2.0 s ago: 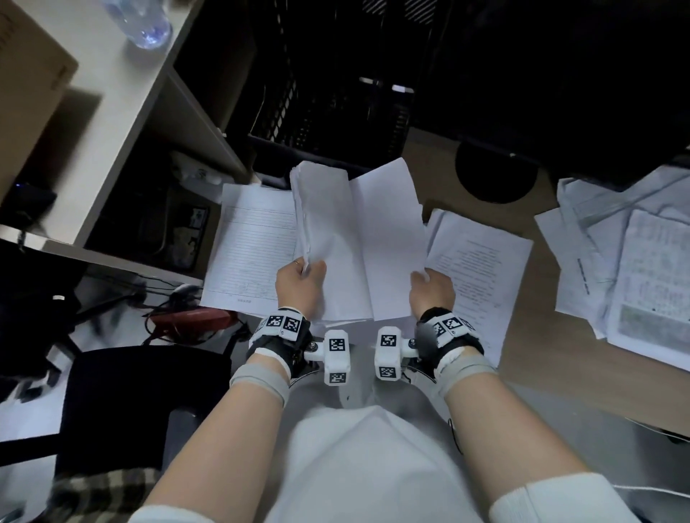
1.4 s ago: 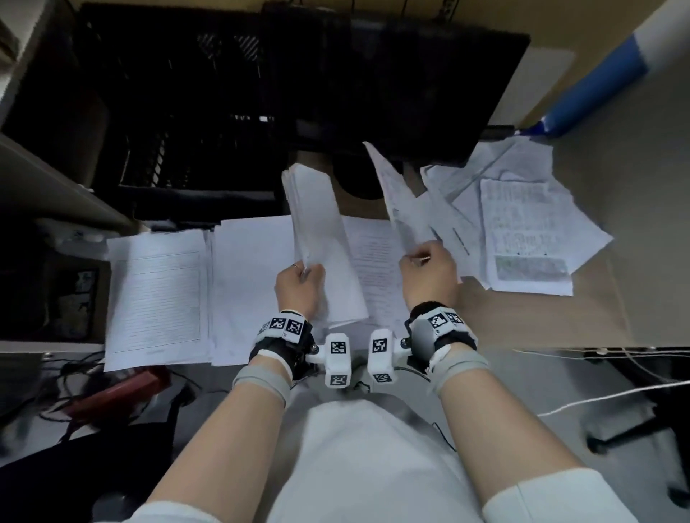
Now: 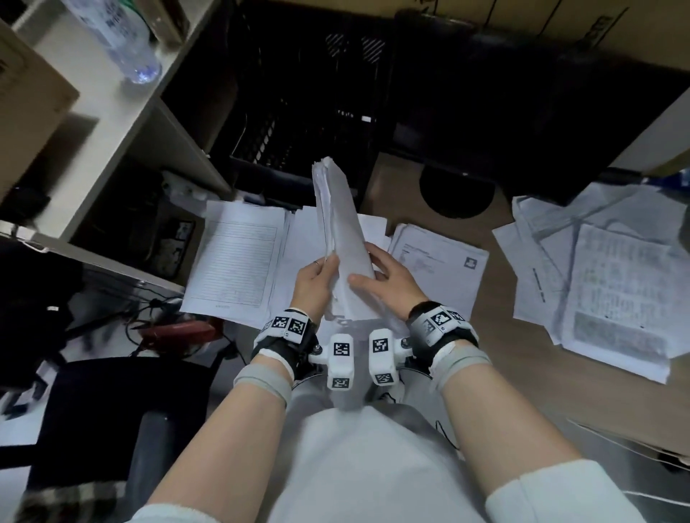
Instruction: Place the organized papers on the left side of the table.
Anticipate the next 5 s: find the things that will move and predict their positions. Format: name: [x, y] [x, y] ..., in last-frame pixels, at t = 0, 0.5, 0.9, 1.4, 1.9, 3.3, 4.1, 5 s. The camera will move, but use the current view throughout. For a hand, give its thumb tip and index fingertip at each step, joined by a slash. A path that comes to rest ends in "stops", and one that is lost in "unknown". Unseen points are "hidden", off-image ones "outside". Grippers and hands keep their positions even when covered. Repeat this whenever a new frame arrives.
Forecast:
stack of white papers: [343, 237] [292, 216] [266, 214] [261, 220] [254, 230] [265, 233] [167, 242] [211, 205]
blank white sheet: hidden hidden hidden hidden [345, 240] [306, 253] stops
printed form sheet: hidden hidden hidden hidden [281, 234] hidden [250, 225] [235, 260]
left hand: [337, 254]/[349, 264] [299, 233]/[303, 241] [272, 235]/[273, 233] [256, 226]/[263, 226] [243, 257]/[246, 241] [264, 264]/[266, 253] [163, 279]/[169, 258] [203, 247]/[209, 229]
right hand: [351, 277]/[364, 245] [298, 261]/[317, 223] [261, 247]/[286, 223] [267, 265]/[282, 228] [330, 264]/[326, 270] [252, 270]/[280, 249] [201, 257]/[221, 244] [238, 252]/[253, 235]

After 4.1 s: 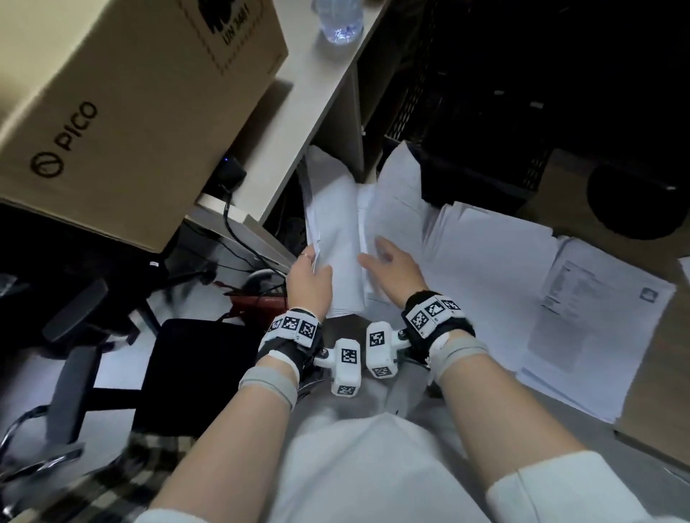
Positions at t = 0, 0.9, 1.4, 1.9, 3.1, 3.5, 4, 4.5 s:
stack of white papers: [332, 230] [399, 197] [524, 232] [587, 258] [515, 224] [515, 241] [565, 253] [623, 272]
printed form sheet: [396, 216] [358, 247] stops
printed sheet with black icons: hidden hidden hidden hidden [561, 260] [558, 281] [592, 322] [616, 306]
left hand: [326, 270]/[331, 247] [384, 245]/[390, 224] [520, 246]/[478, 243] [571, 285]/[578, 293] [500, 268]/[486, 273] [503, 277]/[485, 274] [558, 297]/[545, 296] [639, 305]/[598, 329]
right hand: [371, 253]/[382, 237] [414, 253]/[424, 233] [526, 279]/[547, 252] [600, 302]/[611, 263] [591, 294]/[579, 300] [602, 326]/[583, 323] [665, 378]/[649, 377] [652, 325]/[649, 301]

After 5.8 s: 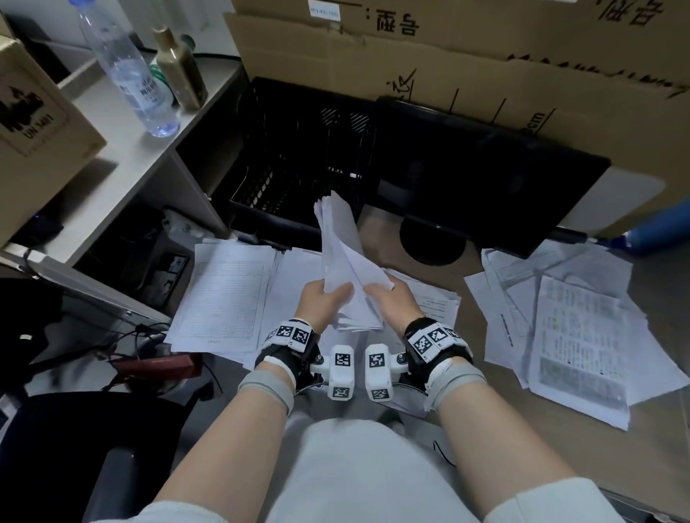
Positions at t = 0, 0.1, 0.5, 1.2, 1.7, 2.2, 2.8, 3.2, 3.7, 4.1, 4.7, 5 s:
stack of white papers: [345, 261] [337, 265] [267, 283] [246, 244] [155, 292] [151, 253] [175, 246] [227, 233] [288, 227] [293, 226] [278, 234] [250, 247]
faintly printed white sheet: [364, 270] [361, 270] [331, 268] [306, 255] [289, 288] [268, 298] [272, 290] [226, 294] stops
blank white sheet: hidden hidden hidden hidden hidden hidden hidden hidden hidden [302, 250] [296, 245] [288, 283]
left hand: [352, 289]/[353, 295] [343, 292]/[344, 301] [271, 305]/[272, 316] [249, 281]/[248, 286] [172, 325]/[172, 341] [142, 289]/[150, 298] [170, 273]/[166, 292] [229, 254]/[246, 262] [300, 251]/[306, 257] [312, 258]/[307, 256] [268, 269]/[267, 268] [240, 281]/[240, 290]
right hand: [370, 286]/[362, 276] [375, 288]/[367, 288] [368, 280]/[359, 283] [313, 272]/[335, 270] [299, 315]/[311, 318] [265, 317]/[268, 319] [236, 293]/[260, 284] [253, 281]/[261, 249] [310, 286]/[312, 244] [317, 252]/[313, 254] [336, 276]/[339, 283] [333, 344]/[345, 346]

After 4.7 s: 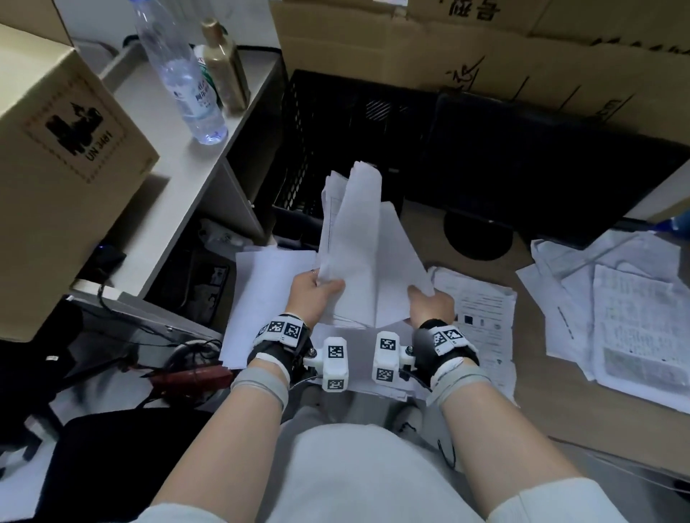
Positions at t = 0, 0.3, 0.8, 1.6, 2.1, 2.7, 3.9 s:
stack of white papers: [350, 246] [313, 259] [318, 263] [394, 256] [422, 262] [423, 251] [219, 285]
blank white sheet: [399, 264] [371, 299] stops
printed text sheet: hidden hidden hidden hidden [455, 267] [451, 292] [294, 295]
left hand: [342, 284]/[342, 284] [309, 297]/[306, 306] [312, 296]/[311, 300] [403, 298]/[401, 293] [421, 303]/[424, 295] [427, 288]/[431, 300] [223, 329]/[225, 348]
right hand: [412, 286]/[412, 292] [403, 353]/[411, 353] [389, 331]/[421, 335] [398, 313]/[403, 280] [464, 285]/[439, 302] [434, 311]/[437, 286] [328, 326]/[325, 332]

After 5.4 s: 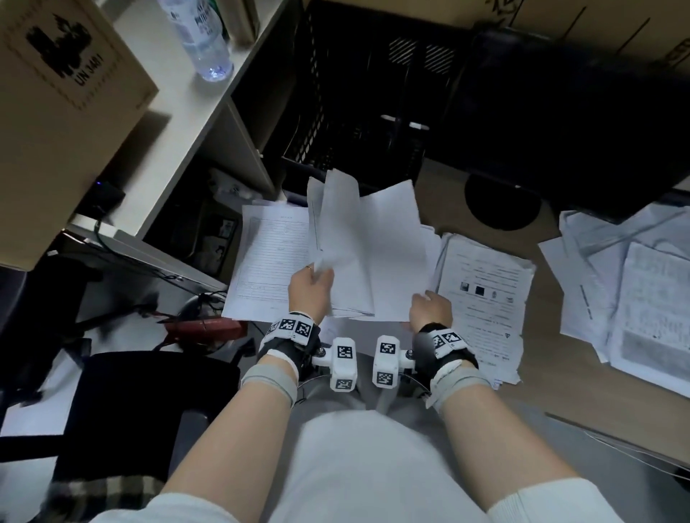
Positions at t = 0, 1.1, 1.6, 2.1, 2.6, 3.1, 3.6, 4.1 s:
stack of white papers: [341, 243] [355, 243] [349, 238] [340, 245] [336, 248] [335, 243] [350, 260] [395, 252]
blank white sheet: [392, 250] [382, 289] stops
sheet with printed table: hidden hidden hidden hidden hidden [388, 247] [399, 278] [443, 283]
left hand: [328, 269]/[328, 285] [351, 264]/[358, 271] [366, 265]/[367, 274] [355, 260]/[347, 263] [356, 276]/[356, 272] [329, 270]/[334, 273] [331, 286]/[327, 290] [378, 285]/[375, 288]
right hand: [414, 297]/[410, 298] [365, 282]/[381, 259] [347, 298]/[367, 256] [343, 291]/[346, 257] [348, 288]/[344, 259] [418, 293]/[410, 300] [417, 322]/[419, 330] [464, 323]/[463, 322]

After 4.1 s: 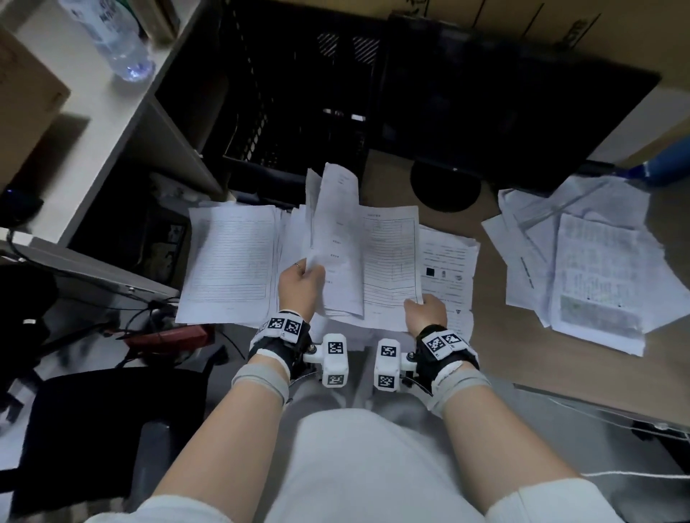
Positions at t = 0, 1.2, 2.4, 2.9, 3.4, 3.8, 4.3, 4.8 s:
stack of white papers: [335, 239] [180, 227] [325, 218] [310, 224] [308, 231] [337, 233] [369, 235] [360, 223]
sheet with printed table: [390, 266] [256, 250] [228, 263] stops
left hand: [321, 272]/[319, 276] [171, 251]/[178, 257] [344, 249]/[338, 243] [307, 248]/[302, 238] [313, 250]/[317, 247] [332, 243]/[350, 252] [368, 254]/[384, 263] [375, 249]/[372, 242]
right hand: [411, 302]/[412, 302] [247, 284]/[258, 290] [336, 241]/[346, 228] [333, 238]/[326, 250] [322, 249]/[315, 257] [340, 269]/[343, 242] [373, 285]/[380, 247] [370, 258]/[370, 233]

